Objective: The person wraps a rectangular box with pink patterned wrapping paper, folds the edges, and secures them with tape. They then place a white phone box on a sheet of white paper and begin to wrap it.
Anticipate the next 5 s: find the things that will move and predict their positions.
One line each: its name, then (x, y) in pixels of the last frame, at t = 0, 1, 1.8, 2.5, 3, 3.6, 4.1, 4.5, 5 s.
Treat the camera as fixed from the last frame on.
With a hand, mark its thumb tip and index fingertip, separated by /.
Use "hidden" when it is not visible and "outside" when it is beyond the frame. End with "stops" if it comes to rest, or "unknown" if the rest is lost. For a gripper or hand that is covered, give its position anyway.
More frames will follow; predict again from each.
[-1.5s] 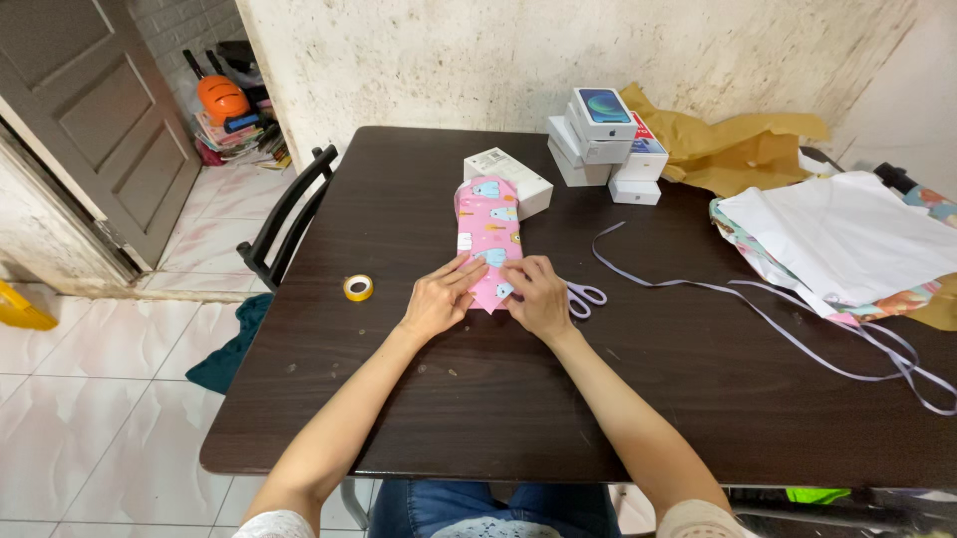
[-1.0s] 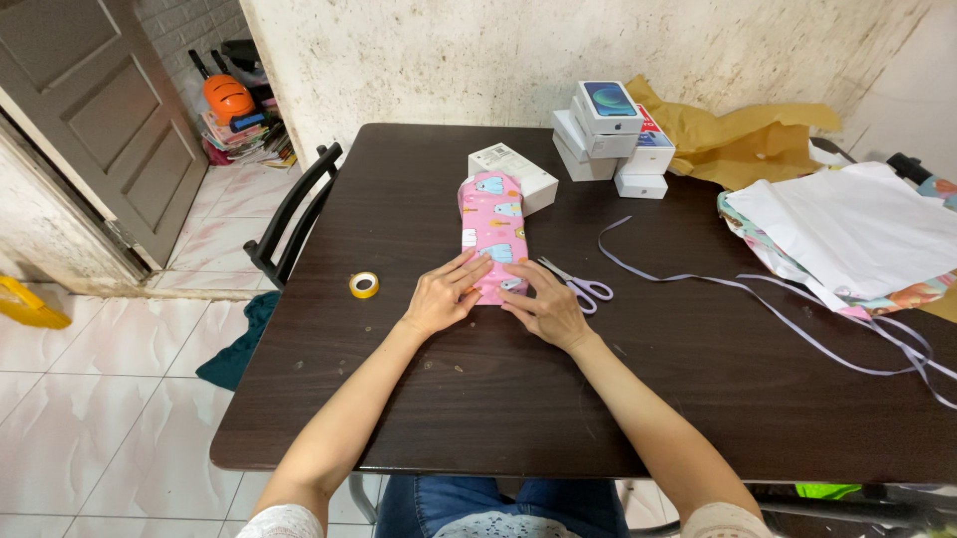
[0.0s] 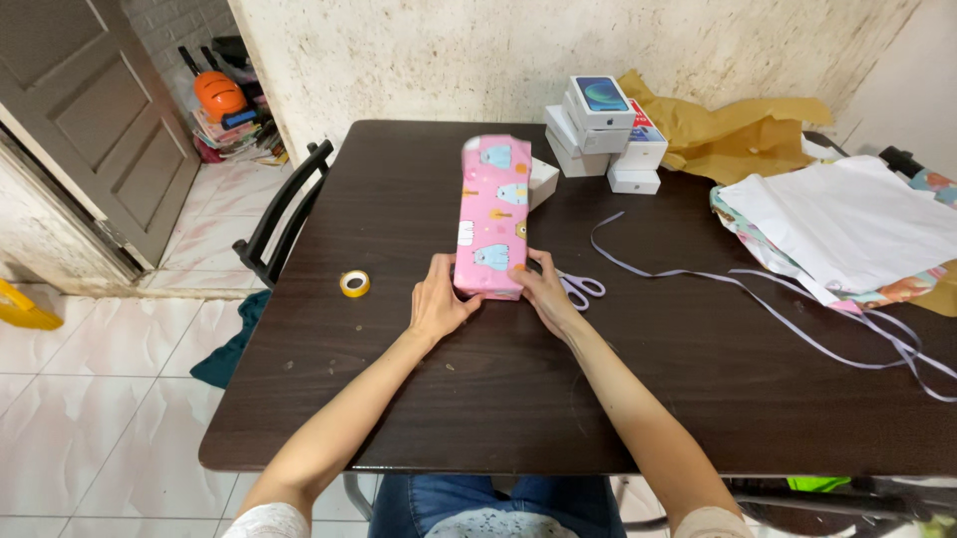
box wrapped in pink patterned paper: (492, 218) (451, 255) (478, 297) (482, 304) (483, 301) (481, 305) (480, 307) (478, 306) (490, 309)
left hand: (481, 297)/(456, 262) (468, 342)/(428, 294) (481, 349)/(444, 261) (449, 216)/(480, 168) (479, 207)/(482, 206) (502, 240)/(495, 220) (500, 243)/(502, 225) (486, 222)/(486, 211) (490, 311)/(481, 269)
right hand: (515, 273)/(521, 254) (473, 367)/(476, 326) (556, 287)/(518, 257) (501, 256)/(489, 245) (527, 242)/(506, 249) (514, 249)/(502, 244) (515, 246)/(511, 240) (512, 248)/(507, 244) (517, 311)/(535, 291)

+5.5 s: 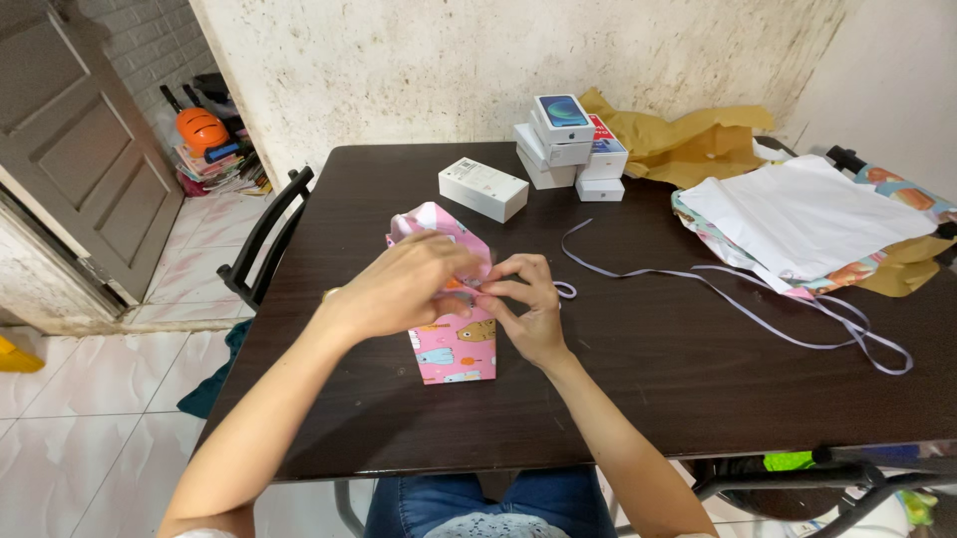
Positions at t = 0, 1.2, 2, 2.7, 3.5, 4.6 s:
left hand: (467, 312)/(477, 275) (396, 238)/(419, 253) (411, 244)/(410, 228) (407, 240)/(418, 243) (426, 240)/(430, 240) (435, 240)/(439, 237)
right hand: (477, 301)/(481, 291) (454, 254)/(445, 243) (433, 216)/(434, 218) (442, 224)/(429, 212) (444, 232)/(444, 227) (459, 206)/(464, 213)

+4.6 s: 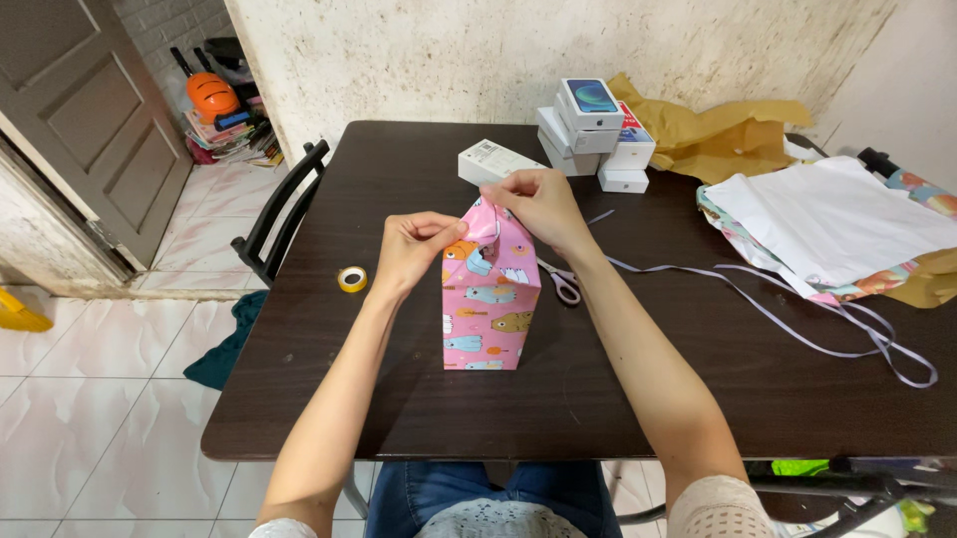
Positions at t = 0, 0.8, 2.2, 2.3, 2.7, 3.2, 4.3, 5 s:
left hand: (461, 229)/(464, 226) (463, 223)/(467, 221) (475, 284)/(479, 282) (472, 278)/(474, 287) (471, 279)/(471, 275) (469, 277)/(469, 278) (469, 275)/(469, 278) (438, 253)/(449, 248)
right hand: (488, 194)/(492, 202) (478, 223)/(478, 218) (503, 274)/(516, 227) (495, 282)/(499, 249) (489, 270)/(496, 257) (519, 235)/(502, 226) (496, 266)/(491, 250) (514, 267)/(516, 264)

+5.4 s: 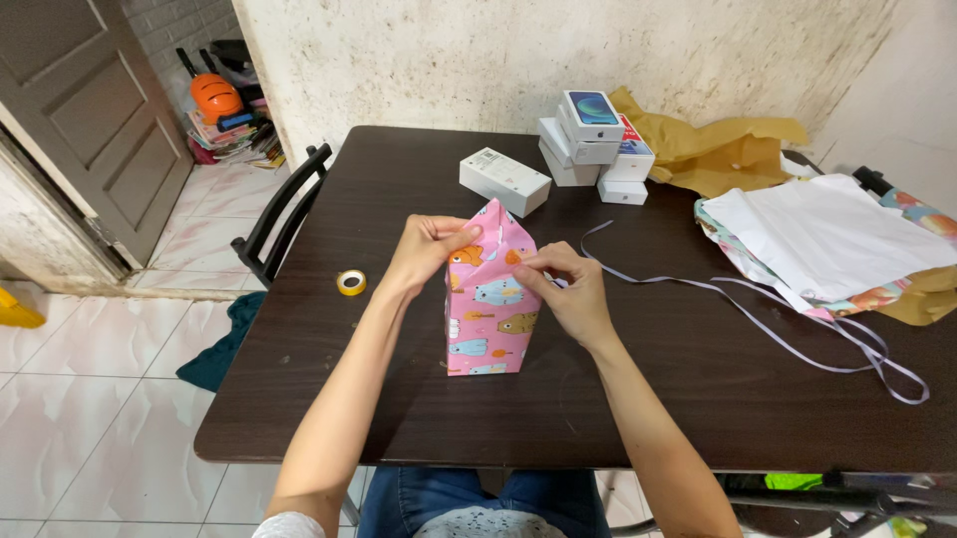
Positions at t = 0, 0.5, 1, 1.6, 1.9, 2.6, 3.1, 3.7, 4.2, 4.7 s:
box wrapped in pink patterned paper: (492, 296) (494, 296) (492, 296) (493, 296) (494, 295) (497, 298) (495, 299) (495, 308) (492, 312) (492, 316)
left hand: (477, 231)/(482, 229) (435, 282)/(456, 255) (451, 266)/(457, 244) (492, 274)/(460, 236) (487, 259)/(467, 218) (479, 247)/(469, 224) (499, 274)/(490, 226) (483, 261)/(496, 240) (474, 292)/(499, 277) (487, 268)/(494, 265)
right hand: (517, 275)/(520, 271) (518, 272)/(521, 273) (520, 273)/(519, 272) (501, 264)/(523, 243) (493, 252)/(496, 225) (492, 239)/(493, 230) (496, 239)/(496, 224) (529, 265)/(547, 240) (512, 274)/(520, 270) (499, 266)/(507, 267)

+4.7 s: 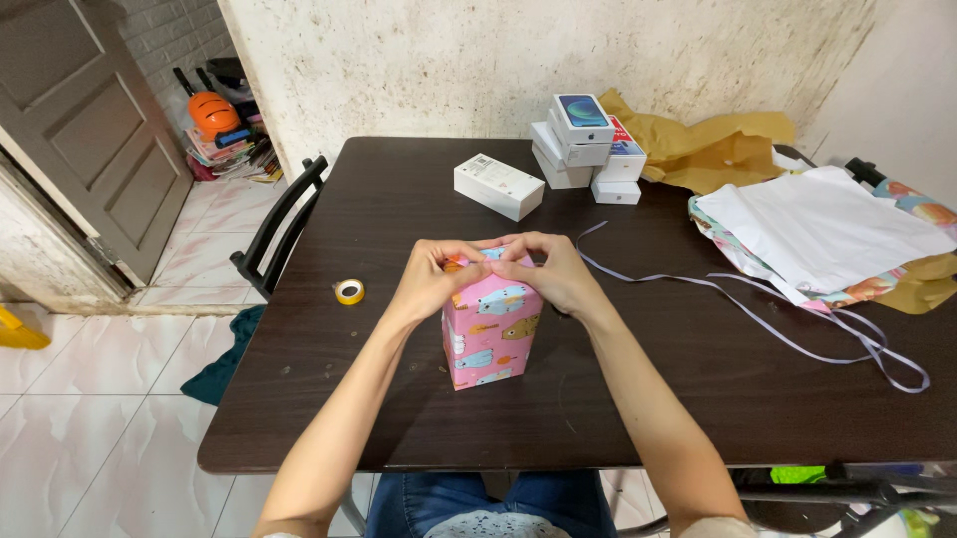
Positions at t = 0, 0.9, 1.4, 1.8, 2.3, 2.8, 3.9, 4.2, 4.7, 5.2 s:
box wrapped in pink patterned paper: (490, 318) (491, 314) (490, 317) (496, 315) (490, 317) (487, 315) (491, 322) (490, 318) (481, 310) (489, 288)
left hand: (484, 271)/(490, 268) (469, 254)/(480, 243) (475, 289)/(482, 257) (490, 252)/(484, 244) (494, 248)/(497, 237) (473, 259)/(482, 244) (482, 298)/(496, 288) (469, 296)/(462, 248) (482, 348)/(467, 296) (472, 313)/(442, 265)
right hand: (495, 268)/(503, 269) (502, 276)/(498, 234) (514, 286)/(494, 244) (522, 245)/(509, 243) (520, 256)/(512, 248) (533, 246)/(527, 228) (511, 305)/(498, 267) (509, 302)/(499, 283) (509, 316)/(499, 295) (502, 291)/(496, 272)

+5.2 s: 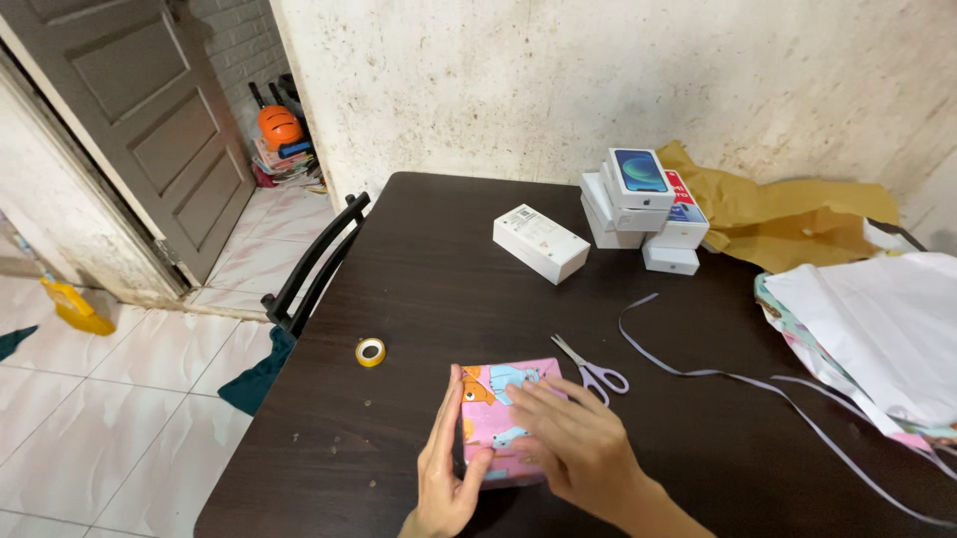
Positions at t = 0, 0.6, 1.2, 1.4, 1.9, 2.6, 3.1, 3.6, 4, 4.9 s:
left hand: (487, 442)/(455, 381) (491, 422)/(467, 361) (495, 421)/(448, 355) (497, 421)/(442, 357) (498, 425)/(496, 369) (530, 441)/(521, 404) (529, 437)/(501, 407) (512, 435)/(494, 386) (522, 446)/(486, 389) (386, 369)/(333, 372)
right hand: (523, 434)/(518, 410) (507, 402)/(503, 341) (529, 393)/(499, 363) (530, 395)/(501, 362) (515, 362)/(512, 354) (546, 388)/(512, 356) (538, 440)/(507, 379) (532, 482)/(493, 406) (542, 441)/(535, 378) (527, 448)/(513, 412)

